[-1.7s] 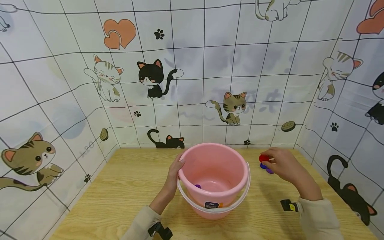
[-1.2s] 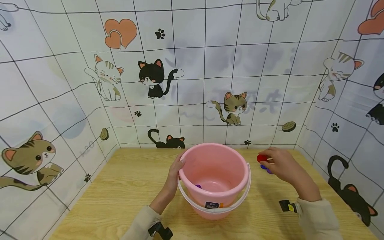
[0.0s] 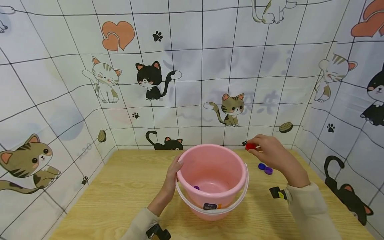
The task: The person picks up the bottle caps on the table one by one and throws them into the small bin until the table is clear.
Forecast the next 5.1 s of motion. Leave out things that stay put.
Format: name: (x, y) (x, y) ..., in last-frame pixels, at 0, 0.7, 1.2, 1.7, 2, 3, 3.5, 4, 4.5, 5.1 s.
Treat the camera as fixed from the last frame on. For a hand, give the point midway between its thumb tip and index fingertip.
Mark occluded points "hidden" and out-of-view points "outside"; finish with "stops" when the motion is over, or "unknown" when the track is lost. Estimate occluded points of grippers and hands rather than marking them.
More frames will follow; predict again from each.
red bottle cap: (250, 146) (242, 140) (234, 136) (224, 135) (217, 138) (211, 141) (211, 140) (212, 141) stops
right hand: (250, 149) (242, 143) (235, 140) (225, 139) (218, 141) (211, 143) (212, 142) stops

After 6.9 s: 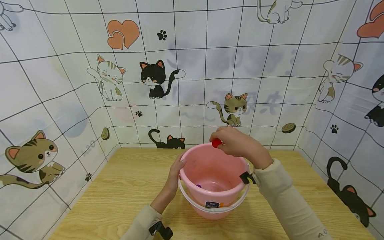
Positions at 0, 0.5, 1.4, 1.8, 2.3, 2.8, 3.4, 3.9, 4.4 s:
red bottle cap: (216, 143) (215, 143) (223, 187) stops
right hand: (217, 145) (216, 145) (218, 145) (238, 144) (251, 154) (259, 164) (262, 169) (267, 168) (271, 166)

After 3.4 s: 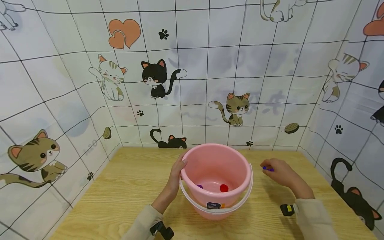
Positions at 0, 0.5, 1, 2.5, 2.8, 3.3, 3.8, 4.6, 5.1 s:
purple bottle cap: (271, 170) (271, 170) (271, 170) (273, 172) (273, 173) (271, 174) (269, 176) stops
right hand: (264, 169) (269, 169) (273, 167) (273, 173) (273, 174) (271, 175) (269, 176) stops

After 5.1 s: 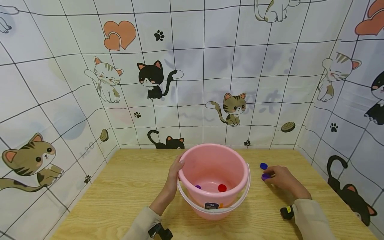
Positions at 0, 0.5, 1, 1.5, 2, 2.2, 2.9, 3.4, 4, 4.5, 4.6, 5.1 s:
purple bottle cap: (266, 177) (266, 176) (266, 176) (267, 174) (266, 172) (266, 171) (264, 167) (264, 166) (263, 164) stops
right hand: (267, 177) (267, 177) (267, 176) (267, 175) (266, 173) (267, 172) (264, 169) (263, 168) stops

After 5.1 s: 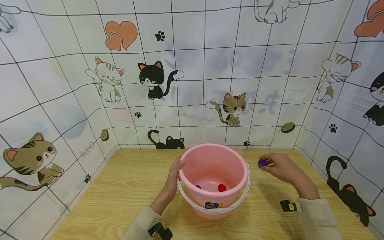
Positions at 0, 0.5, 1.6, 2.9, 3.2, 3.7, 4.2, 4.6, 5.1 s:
purple bottle cap: (262, 163) (262, 162) (261, 161) (256, 157) (253, 151) (243, 146) (235, 142) (230, 140) (225, 138)
right hand: (262, 165) (262, 165) (260, 162) (255, 157) (252, 153) (242, 149) (235, 144) (229, 143) (224, 140)

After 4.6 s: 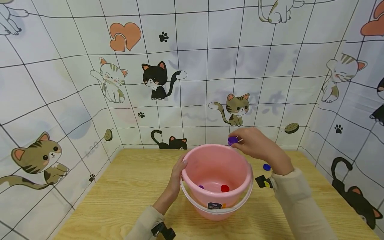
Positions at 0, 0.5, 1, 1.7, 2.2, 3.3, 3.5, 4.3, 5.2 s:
purple bottle cap: (233, 140) (228, 138) (223, 137) (219, 138) (218, 140) (220, 140) (220, 141) (219, 141) (216, 148)
right hand: (232, 143) (227, 141) (223, 139) (220, 141) stops

